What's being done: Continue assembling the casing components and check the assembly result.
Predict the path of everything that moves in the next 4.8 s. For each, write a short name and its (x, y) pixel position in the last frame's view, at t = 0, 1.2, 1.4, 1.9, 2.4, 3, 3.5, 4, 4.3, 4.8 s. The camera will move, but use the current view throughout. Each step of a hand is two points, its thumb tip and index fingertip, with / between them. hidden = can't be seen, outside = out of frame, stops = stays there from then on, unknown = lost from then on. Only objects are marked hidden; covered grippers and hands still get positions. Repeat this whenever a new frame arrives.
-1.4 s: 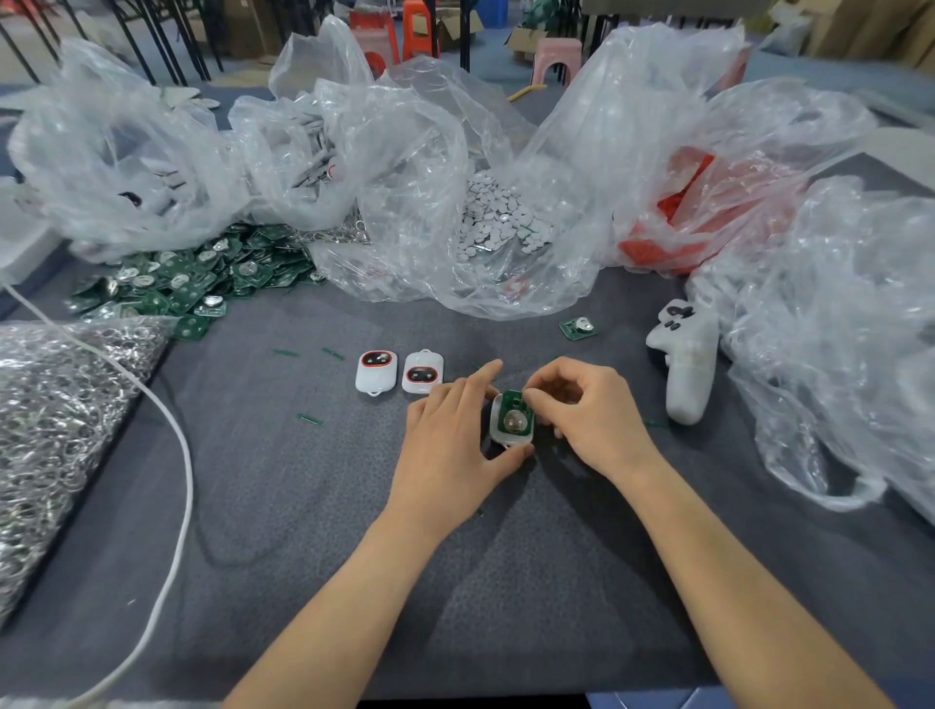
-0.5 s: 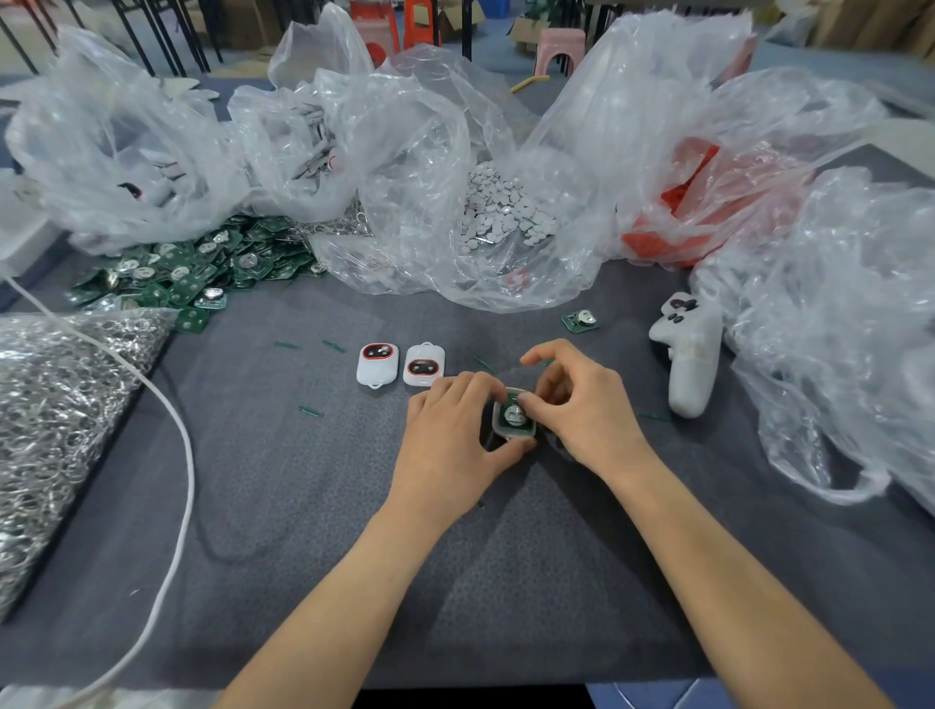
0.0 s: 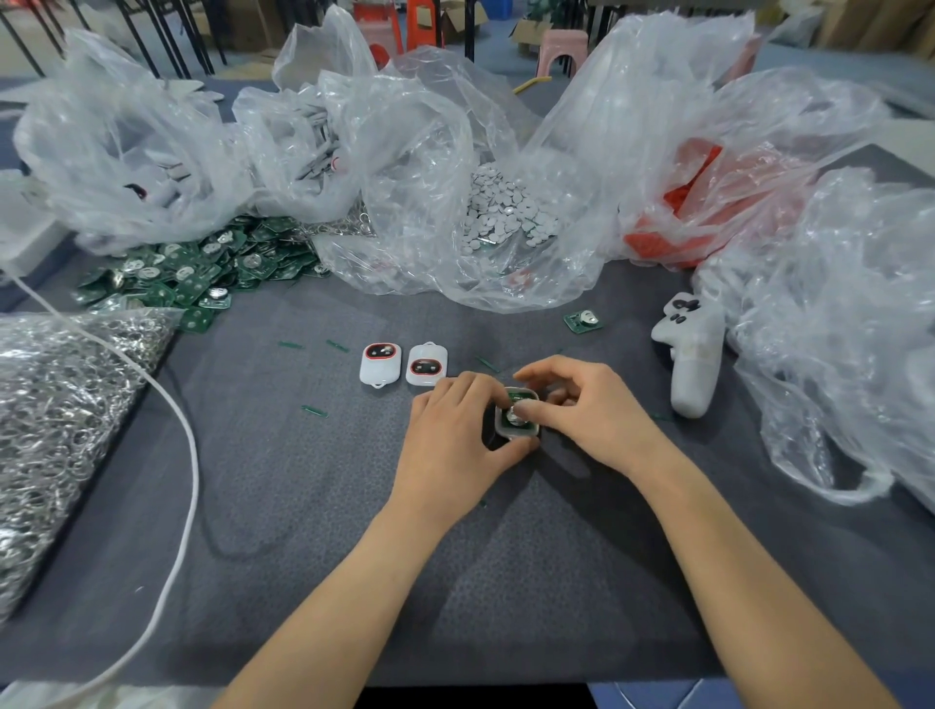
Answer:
white fob casing with red-rimmed black face: (516, 414) (506, 398) (501, 397) (500, 394) (506, 397) (507, 396) (512, 401) stops
green circuit board with coin cell: (517, 409) (506, 390) (501, 388) (500, 385) (504, 391) (505, 391) (506, 395) (504, 393) (503, 393) (506, 403)
left hand: (537, 438)/(510, 407) (497, 396)/(506, 373) (494, 396)/(499, 373) (492, 395)/(499, 368) (500, 407)/(506, 363) (507, 402)/(513, 375) (507, 411)/(515, 388) (506, 408)/(511, 390) (508, 405)/(510, 391) (352, 303)/(365, 282)
right hand: (510, 409)/(511, 378) (500, 410)/(506, 362) (498, 409)/(500, 387) (500, 399)/(497, 380) (509, 383)/(502, 386) (511, 382)/(502, 383) (502, 387)/(503, 388) (503, 385)/(504, 386) (506, 386)/(504, 386) (511, 387)/(523, 394)

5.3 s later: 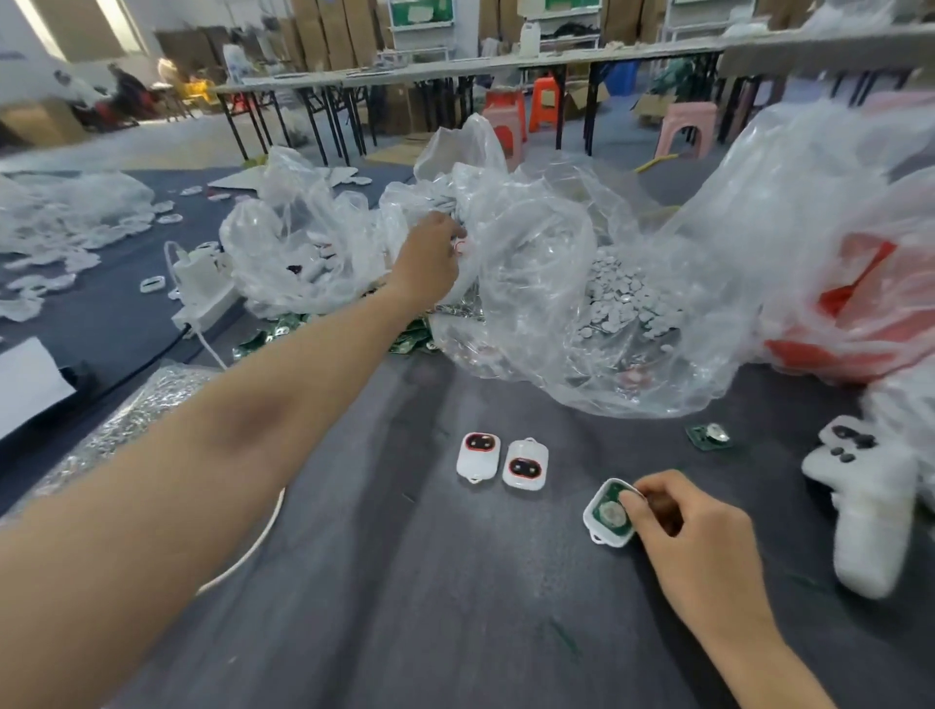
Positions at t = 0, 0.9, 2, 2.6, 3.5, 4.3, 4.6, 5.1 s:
white fob casing with red-rimmed black face: (612, 513) (609, 512) (612, 505) (594, 541) (600, 562) (590, 537) stops
green circuit board with coin cell: (612, 510) (608, 511) (611, 507) (594, 535) hidden (593, 537) hidden hidden
white back cover: hidden hidden hidden hidden (638, 511) (656, 508) (589, 527) (594, 533)
left hand: (440, 247)/(453, 236) (411, 272)/(426, 255) (410, 267)/(415, 252) (506, 356)/(511, 358) (600, 515)/(616, 508) (592, 573)/(588, 492) (577, 560)/(577, 512) (579, 556)/(581, 510)
right hand: (619, 497)/(627, 505) (615, 495)/(622, 502) (617, 491)/(624, 501) (610, 505)/(655, 549) (645, 516)/(631, 472) (645, 523)/(659, 485) (576, 550)/(579, 500) (582, 555)/(580, 507)

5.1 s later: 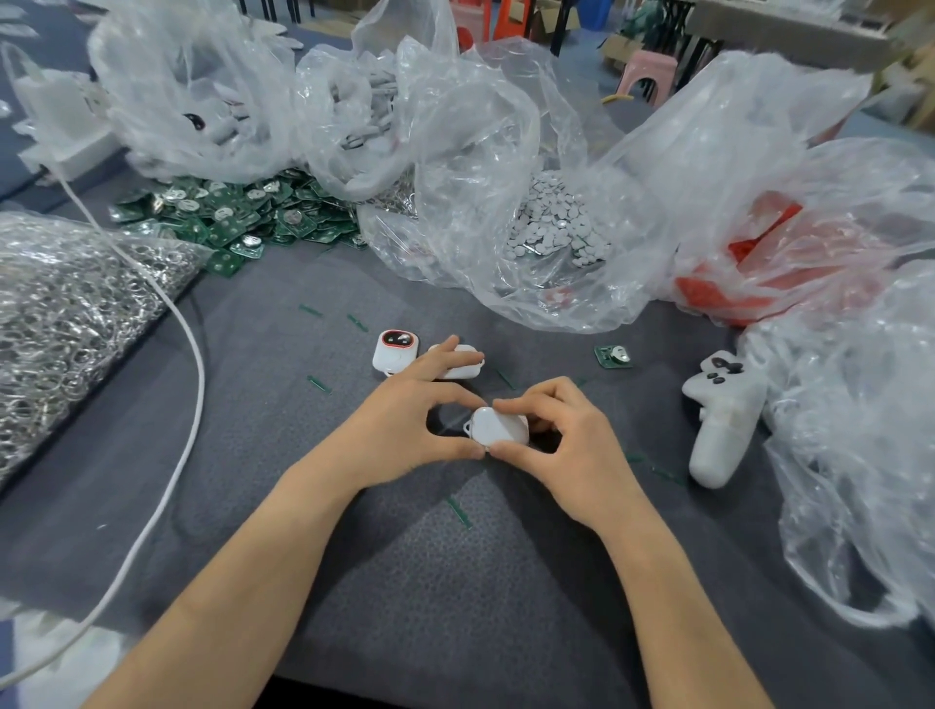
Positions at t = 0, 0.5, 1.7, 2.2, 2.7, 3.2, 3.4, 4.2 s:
white fob casing with red-rimmed black face: (495, 431) (498, 437) (527, 413) (525, 412) (522, 394) (525, 402) (515, 403) (545, 397)
white back cover: (500, 427) (500, 431) (527, 408) (525, 408) (523, 390) (526, 398) (516, 399) hidden
left hand: (484, 446)/(491, 407) (487, 427)/(503, 396) (513, 397)/(525, 392) (515, 394)/(530, 388) (508, 402)/(515, 382) (508, 401)/(523, 369) (517, 397)/(521, 379) (525, 404)/(535, 361)
right hand: (486, 445)/(490, 404) (489, 451)/(488, 408) (538, 404)/(530, 385) (537, 399)/(529, 386) (534, 405)/(533, 356) (534, 408)/(531, 389) (528, 408)/(519, 388) (554, 387)/(565, 376)

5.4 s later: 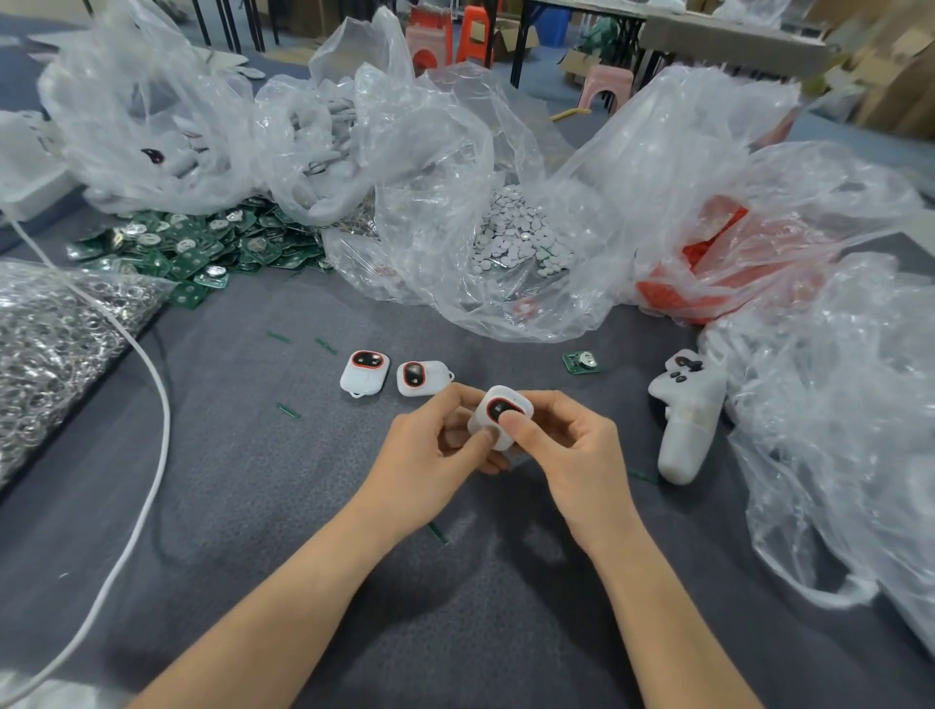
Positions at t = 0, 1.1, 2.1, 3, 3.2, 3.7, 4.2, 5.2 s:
white fob casing with red-rimmed black face: (500, 417) (493, 420) (455, 401) (457, 403) (458, 404) (458, 406) (458, 406) hidden
large clear plastic bag with loop handle: (833, 409) (833, 409) (833, 409) (890, 391) (889, 415) (859, 420) (851, 424) (870, 414)
left hand: (493, 430)/(501, 415) (485, 435)/(482, 426) (452, 392)/(471, 381) (448, 397)/(472, 392) (449, 400)/(472, 388) (451, 402)/(470, 393) (446, 401)/(470, 397) (470, 395)/(485, 374)
right hand: (500, 414)/(498, 404) (496, 419)/(489, 404) (681, 272)/(672, 271) (927, 263)/(911, 237) outside/(911, 326) (850, 344)/(858, 349) (829, 353)/(856, 362) (487, 395)/(475, 398)

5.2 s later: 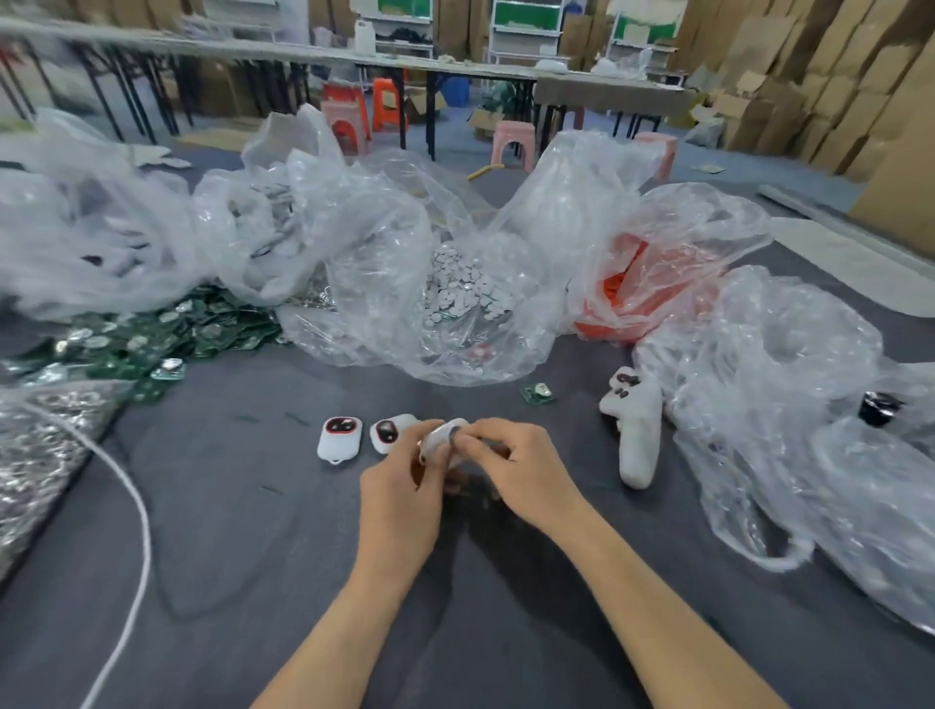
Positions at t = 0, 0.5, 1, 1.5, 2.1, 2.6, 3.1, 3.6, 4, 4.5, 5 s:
empty white front shell with two openings: (443, 440) (441, 444) (442, 452) (446, 504) (431, 474) (433, 453) (455, 460) stops
red oval trim ring: hidden hidden (504, 432) (480, 441) (446, 453) (461, 440) (459, 447) stops
left hand: (445, 443)/(456, 421) (428, 447)/(434, 430) (438, 454)/(449, 421) (452, 459)/(461, 442) (422, 473)/(433, 420) (444, 457)/(442, 418) (456, 458)/(461, 422) (452, 457)/(463, 428) (454, 449)/(463, 432) (442, 449)/(458, 433) (440, 444)/(466, 437)
right hand: (460, 439)/(450, 445) (519, 440)/(503, 447) (502, 430)/(487, 411) (461, 461)/(448, 433) (450, 470)/(456, 452) (455, 456)/(467, 438) (455, 458)/(464, 442) (457, 462)/(464, 446) (455, 463)/(460, 448) (445, 467)/(456, 455) (459, 456)/(456, 449)

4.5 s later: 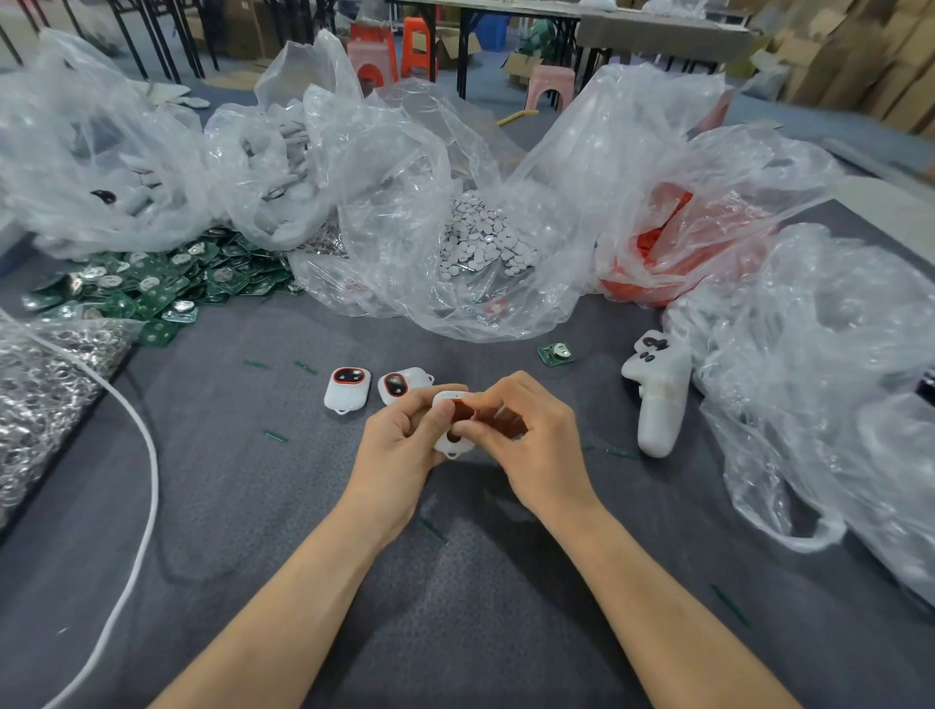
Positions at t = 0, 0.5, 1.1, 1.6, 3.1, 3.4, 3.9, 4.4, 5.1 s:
empty white front shell with two openings: (454, 422) (460, 423) (472, 424) (492, 430) (482, 437) (473, 428) (478, 429) (474, 422) (451, 428)
red oval trim ring: (459, 409) (461, 407) (469, 405) (479, 412) (472, 421) (472, 413) (477, 417) (476, 406) (453, 419)
left hand: (450, 405)/(468, 390) (448, 399)/(476, 394) (463, 411)/(471, 365) (481, 429)/(492, 390) (485, 428)/(491, 400) (477, 424)/(476, 381) (468, 411)/(475, 395) (464, 406)/(470, 390) (462, 410)/(466, 399)
right hand: (452, 424)/(464, 412) (467, 413)/(464, 406) (478, 409)/(474, 410) (489, 407)/(472, 410) (484, 407)/(475, 420) (484, 408)/(473, 416) (483, 401)/(477, 416) (472, 413)/(467, 403) (498, 400)/(484, 413)

